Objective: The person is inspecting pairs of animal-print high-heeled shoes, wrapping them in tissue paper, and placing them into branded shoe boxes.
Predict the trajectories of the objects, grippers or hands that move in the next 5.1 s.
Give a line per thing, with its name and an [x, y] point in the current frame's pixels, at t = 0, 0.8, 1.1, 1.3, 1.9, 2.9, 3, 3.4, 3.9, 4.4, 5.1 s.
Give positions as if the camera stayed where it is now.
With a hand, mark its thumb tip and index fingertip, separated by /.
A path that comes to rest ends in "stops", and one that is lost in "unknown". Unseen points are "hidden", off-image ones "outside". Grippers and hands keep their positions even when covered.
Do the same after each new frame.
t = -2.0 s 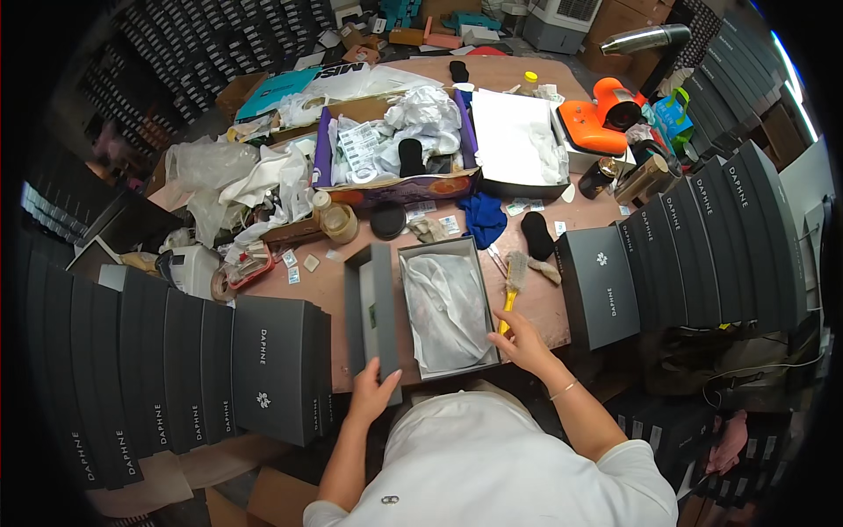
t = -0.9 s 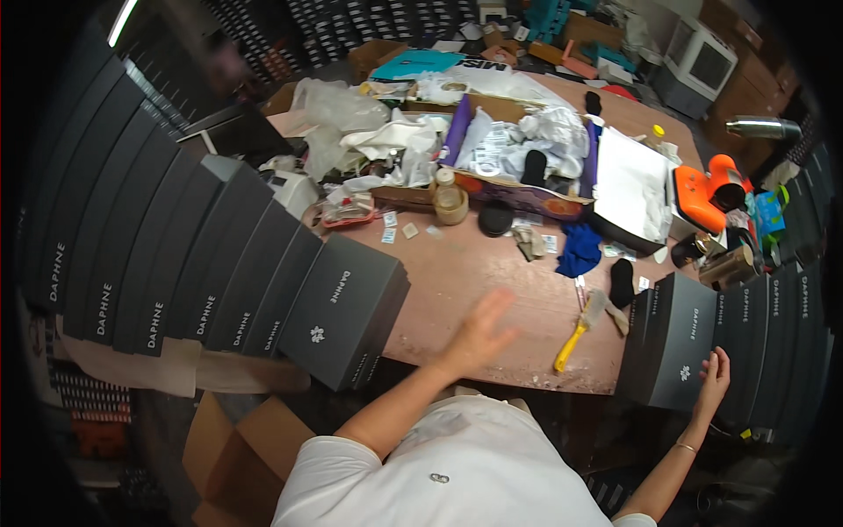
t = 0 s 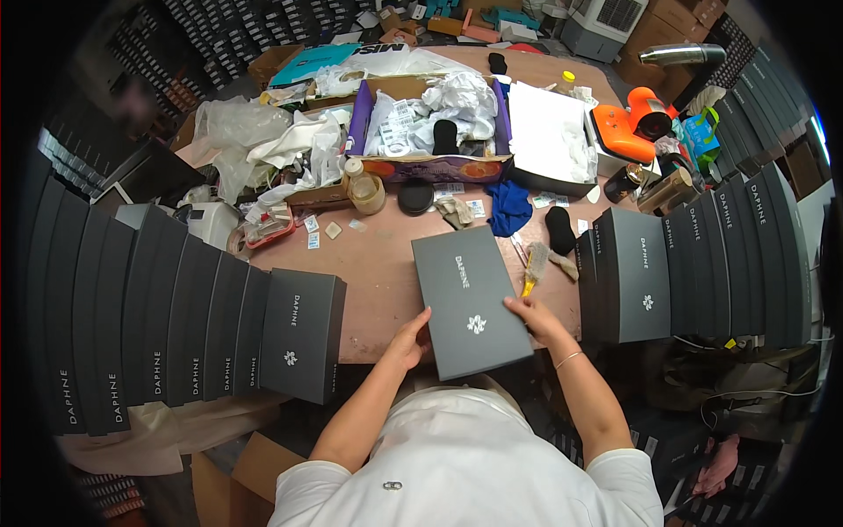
gray DAPHNE shoe box lid: [472, 302] [379, 323] stops
animal-print high-heeled shoe: hidden [486, 333] [500, 349] [515, 360] [447, 300] [427, 319] [430, 321] [413, 332] [411, 332] [426, 329] [424, 349]
white tissue shoe bag: hidden [481, 326] [497, 345] [515, 359] [422, 319] [361, 282] stops
crumpled white paper toe stuffing: hidden hidden hidden hidden hidden [423, 300] [430, 301] [468, 297] [451, 292] stops
white oval toe insert: hidden hidden hidden hidden hidden hidden hidden [408, 322] [489, 306] [467, 315] [467, 315]
left hand: [428, 307]/[435, 314] [428, 316]/[422, 304] [442, 304]/[435, 297] [444, 304]/[431, 296] [360, 286]/[384, 276] [398, 303]/[440, 303] [401, 301]/[440, 303] [379, 318]/[422, 320] [374, 313]/[411, 313] [394, 310]/[422, 308] [391, 298]/[417, 305]
right hand: [506, 299]/[507, 309] [482, 334]/[478, 321] [506, 336]/[494, 332] [525, 353]/[514, 351] [442, 396]/[433, 377] [469, 383]/[457, 352] [472, 335]/[470, 312] [468, 319]/[474, 304] [478, 319]/[481, 300] [393, 313]/[411, 323] [396, 346]/[406, 334]

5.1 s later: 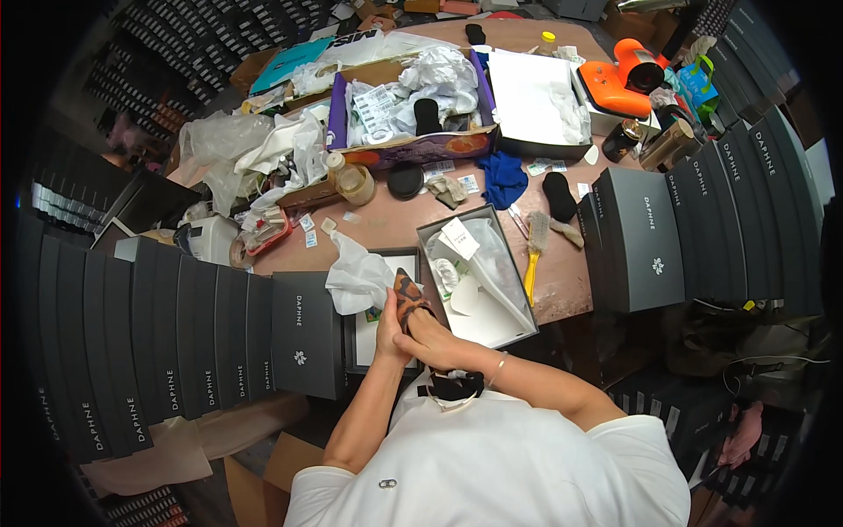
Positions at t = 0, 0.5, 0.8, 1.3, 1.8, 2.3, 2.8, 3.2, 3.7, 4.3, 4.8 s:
animal-print high-heeled shoe: [428, 336] [439, 328] [425, 322] [417, 328] [426, 325] [392, 315] [381, 322] [379, 296] stops
animal-print high-heeled shoe: hidden hidden hidden hidden hidden hidden hidden hidden [477, 272] [511, 239] [450, 269]
white tissue shoe bag: [493, 266] [493, 266] [493, 266] [493, 266] [493, 266] [493, 266] [493, 266] [479, 254] [474, 278] [509, 244] [444, 268]
crumpled white paper toe stuffing: [447, 275] [447, 275] [447, 275] [451, 276] [419, 307] [405, 299] [393, 293] [384, 288] stops
white oval toe insert: [466, 296] [466, 292] [470, 325] [411, 317] [415, 306] hidden hidden hidden hidden hidden hidden
white paper product tags: [460, 238] [460, 238] [460, 238] [454, 246] [444, 268] [444, 268] [444, 268] [444, 268] hidden hidden hidden
left hand: [386, 290]/[413, 293] [403, 308]/[443, 307] [387, 304]/[426, 303] [413, 320]/[437, 325] [406, 312]/[443, 312] [396, 297]/[428, 297] [404, 296]/[437, 289] [370, 300]/[357, 292] [475, 313]/[474, 298] [499, 304]/[491, 281] [429, 298]/[460, 303]
right hand: [394, 339]/[405, 324] [462, 309]/[469, 294] [470, 331]/[475, 330] [444, 279]/[456, 267] [420, 317]/[419, 284] [452, 298]/[451, 255] [490, 296]/[486, 283] [496, 271]/[492, 252] [486, 245]/[472, 227] [516, 230]/[512, 201] [478, 290]/[487, 294]

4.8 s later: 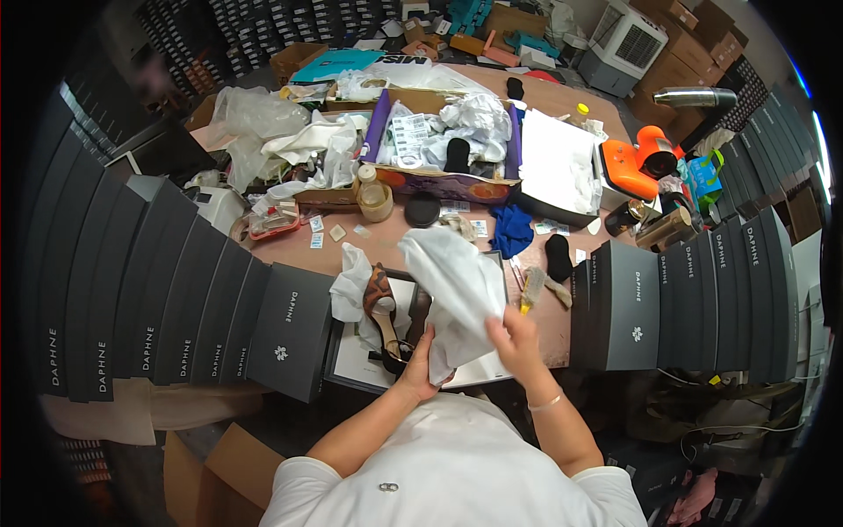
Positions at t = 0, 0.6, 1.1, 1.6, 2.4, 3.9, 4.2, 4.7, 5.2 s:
animal-print high-heeled shoe: [457, 300] [534, 317] [517, 292] [431, 328] [413, 326] [423, 353] [422, 348] [424, 354] [431, 342]
white tissue shoe bag: [456, 298] [458, 332] [475, 299] stops
crumpled white paper toe stuffing: hidden hidden [521, 272] [452, 316] [463, 332] [463, 332] [463, 332] [464, 331] [475, 319]
white oval toe insert: hidden hidden hidden [427, 315] [453, 308] [459, 312] [457, 307] [421, 344] [428, 333]
left hand: [429, 323]/[455, 335] [389, 329]/[393, 317] [467, 297]/[493, 304] [416, 322]/[436, 321] [380, 308]/[415, 312] [388, 313]/[418, 316] [388, 329]/[424, 332] [423, 352]/[423, 345] [436, 354]/[429, 332]
right hand: [483, 324]/[488, 331] [544, 312]/[542, 296] [512, 341]/[546, 315] [455, 334]/[459, 316] [458, 325]/[456, 309] [433, 371]/[422, 355] [472, 322]/[460, 306] [457, 343]/[454, 323] [462, 327]/[458, 316]

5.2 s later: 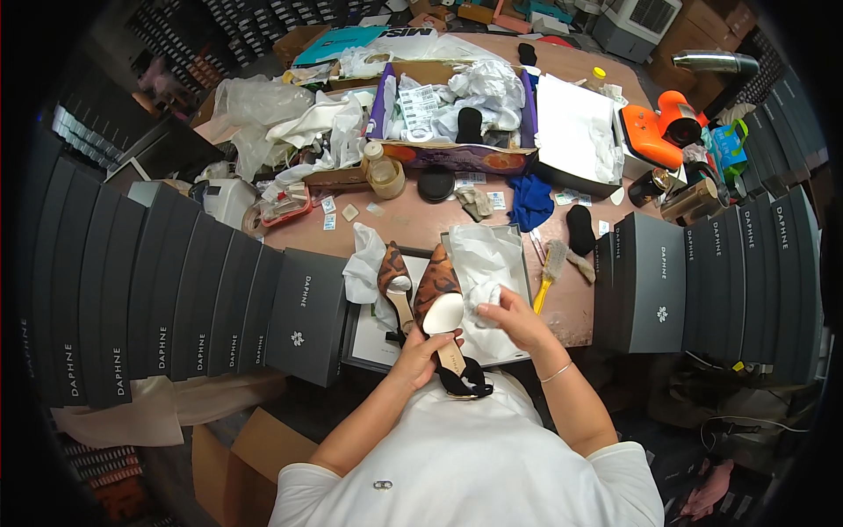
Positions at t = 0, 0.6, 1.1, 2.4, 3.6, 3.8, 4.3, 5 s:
animal-print high-heeled shoe: [396, 290] [396, 290] [396, 290] [403, 294] [432, 319] [433, 320] [435, 328] [427, 320]
animal-print high-heeled shoe: [447, 323] [452, 326] [454, 326] [480, 304] [480, 309] [480, 314] [478, 320] [569, 290]
crumpled white paper toe stuffing: [489, 300] [459, 323] [473, 318] [486, 287] hidden hidden hidden hidden
left hand: [451, 335]/[445, 312] [446, 332]/[448, 312] [457, 339]/[452, 314] [410, 308]/[413, 294] [437, 336]/[445, 336] [432, 325]/[446, 330] [429, 300]/[452, 305] [435, 310]/[447, 308]
right hand: [477, 307]/[473, 295] [457, 333]/[462, 311] [459, 328]/[467, 309] [486, 300]/[493, 263] [477, 335]/[473, 336] [480, 317]/[469, 329] [491, 278]/[458, 298] [562, 289]/[574, 287]

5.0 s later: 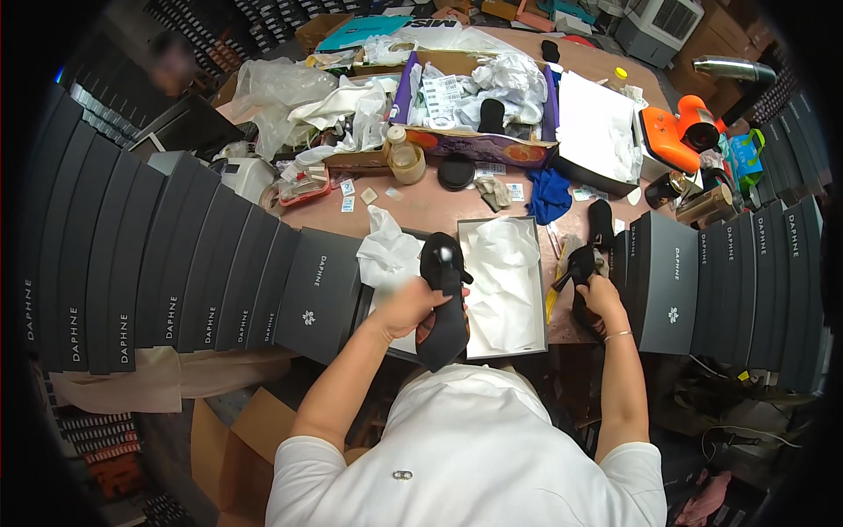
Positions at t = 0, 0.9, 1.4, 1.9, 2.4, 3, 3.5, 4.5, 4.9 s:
animal-print high-heeled shoe: [443, 300] [452, 318] [568, 308] [588, 323] [615, 329] [534, 314] [534, 327] [566, 333] [657, 357]
white tissue shoe bag: [502, 282] [502, 282] [502, 282] [495, 285] [526, 224] [478, 251] [480, 259] [571, 315] [655, 350]
left hand: [450, 294]/[461, 294] [417, 268]/[426, 267] [534, 254]/[535, 239] [489, 239]/[497, 229] [517, 189]/[522, 187] [461, 259]/[478, 249] [493, 310]/[518, 295] [535, 420]/[555, 420] [582, 266]/[586, 241]
right hand: [574, 282]/[586, 282] [511, 376]/[485, 316] [548, 382]/[563, 327] [587, 390]/[579, 330] [631, 390]/[595, 352] [572, 342]/[532, 308] [572, 342]/[529, 315] [561, 329]/[558, 301] [636, 350]/[665, 329]

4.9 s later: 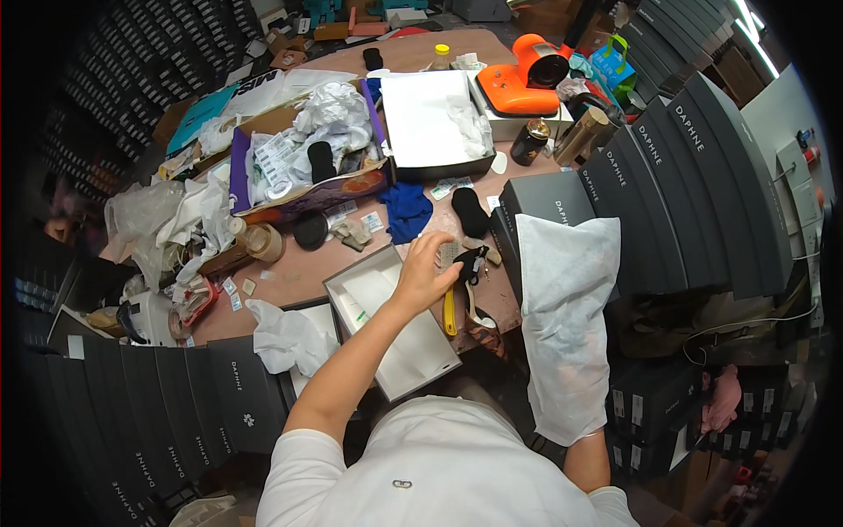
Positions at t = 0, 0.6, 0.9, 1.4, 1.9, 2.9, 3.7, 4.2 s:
animal-print high-heeled shoe: [569, 336] [481, 308] [459, 280] [445, 283] stops
animal-print high-heeled shoe: [477, 298] [370, 285] [319, 300] [396, 342] [409, 340] [395, 355] [402, 323] [392, 348]
white tissue shoe bag: [290, 340] [290, 340] [290, 340] [290, 340] [303, 335] [317, 353] [315, 353] [300, 336]
white tissue shoe bag: [566, 327] [476, 301] [454, 275] [441, 277] stops
crumpled white paper toe stuffing: hidden [401, 304] [344, 296] [370, 335] [380, 328] [363, 347] [387, 320] hidden
left hand: [458, 271]/[452, 245] [327, 257]/[323, 243] [257, 301]/[257, 292] [418, 389]/[392, 358] [266, 292]/[269, 294] [345, 396]/[341, 386] [316, 386]/[313, 362] [288, 341]/[285, 327]
right hand: [537, 344]/[567, 303] [472, 341]/[474, 313] [473, 317]/[470, 303] [402, 372]/[396, 323] [442, 397]/[425, 345] [429, 379]/[402, 353] [418, 386]/[404, 342] [431, 399]/[400, 341]

